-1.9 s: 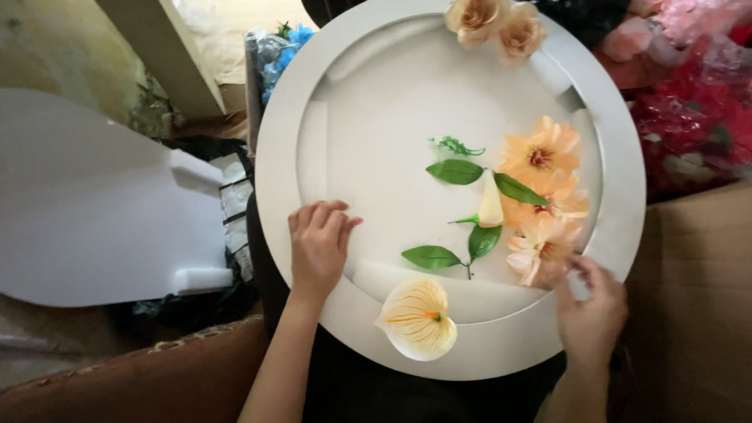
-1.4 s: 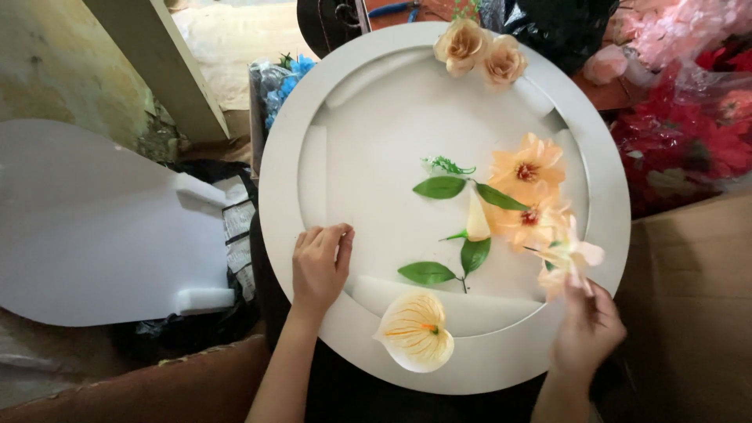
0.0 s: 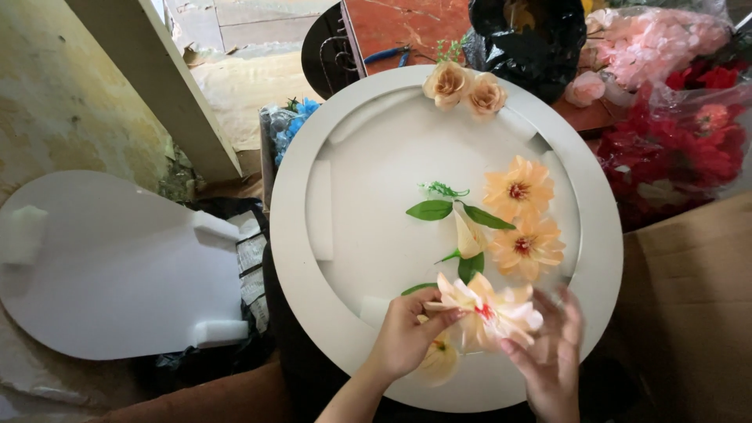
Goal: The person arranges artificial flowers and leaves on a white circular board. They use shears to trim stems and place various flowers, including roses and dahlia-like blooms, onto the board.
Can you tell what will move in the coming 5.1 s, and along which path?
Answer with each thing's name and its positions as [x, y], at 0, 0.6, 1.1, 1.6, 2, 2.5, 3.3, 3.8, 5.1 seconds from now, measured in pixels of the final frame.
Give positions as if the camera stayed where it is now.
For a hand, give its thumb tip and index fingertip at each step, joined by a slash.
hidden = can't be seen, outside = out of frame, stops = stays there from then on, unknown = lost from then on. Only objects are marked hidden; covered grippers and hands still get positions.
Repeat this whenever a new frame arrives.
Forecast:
pale peach dahlia with red center: [486, 313] [492, 325] [488, 317] [485, 336] [497, 350] [491, 333] [476, 342] [477, 342] [479, 347]
left hand: [463, 311]/[466, 305] [472, 328]/[465, 329] [474, 325]/[467, 312] [442, 323]/[454, 321] [467, 336]/[468, 337] [430, 291]/[431, 274] [418, 343]/[404, 337] [436, 349]/[423, 347] [449, 358]/[450, 337]
right hand: [504, 347]/[554, 291] [514, 332]/[515, 337] [518, 325]/[504, 322] [555, 326]/[497, 316] [523, 348]/[511, 331] [511, 347]/[512, 337] [479, 348]/[493, 337] [474, 360]/[483, 332] [562, 321]/[556, 313]

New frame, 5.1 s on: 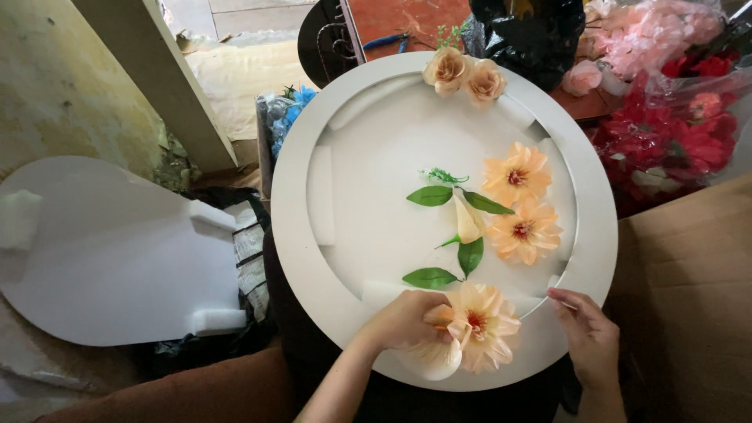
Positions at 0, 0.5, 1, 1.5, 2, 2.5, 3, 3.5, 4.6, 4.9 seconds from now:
orange dahlia: [523, 231] [523, 231] [523, 231] [523, 231] [523, 231] [520, 229] [546, 216] stops
cream calla lily: [468, 222] [468, 222] [468, 222] [468, 222] [468, 222] [468, 222] [468, 222] [458, 211] [572, 351] [564, 365]
left hand: [447, 339]/[447, 320] [427, 338]/[427, 327] [430, 338]/[417, 329] [435, 337]/[433, 325] [359, 241]/[361, 243] [356, 239]/[356, 243] [357, 244]/[358, 247] [357, 239]/[357, 242] [362, 244]/[360, 247] [361, 244]/[361, 247]
right hand: [556, 303]/[550, 295] [527, 308]/[522, 297] [522, 308]/[515, 299] [517, 308]/[508, 300] [556, 280]/[584, 262] [544, 236]/[573, 219] [558, 237]/[580, 224] [461, 234]/[456, 241] [551, 327]/[539, 312] [530, 333]/[530, 340]

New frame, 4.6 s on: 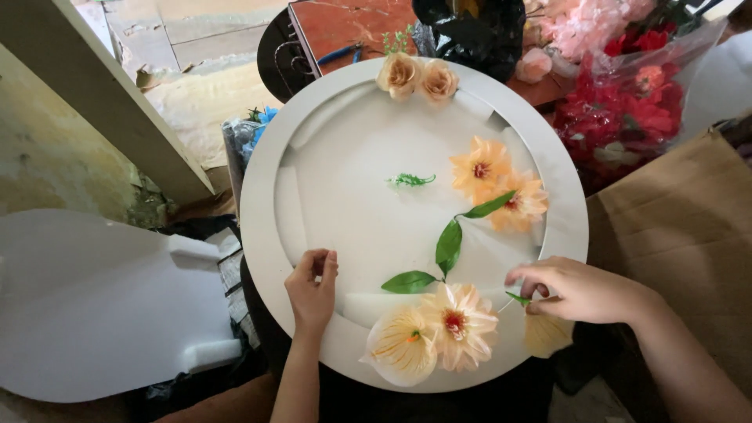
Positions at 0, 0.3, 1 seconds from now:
cream calla lily: [545, 329] [540, 344] [549, 309]
left hand: [332, 254]/[332, 257] [332, 255]/[333, 257] [368, 303]/[372, 308]
right hand: [525, 309]/[513, 296] [506, 318]/[508, 324] [526, 284]/[508, 282]

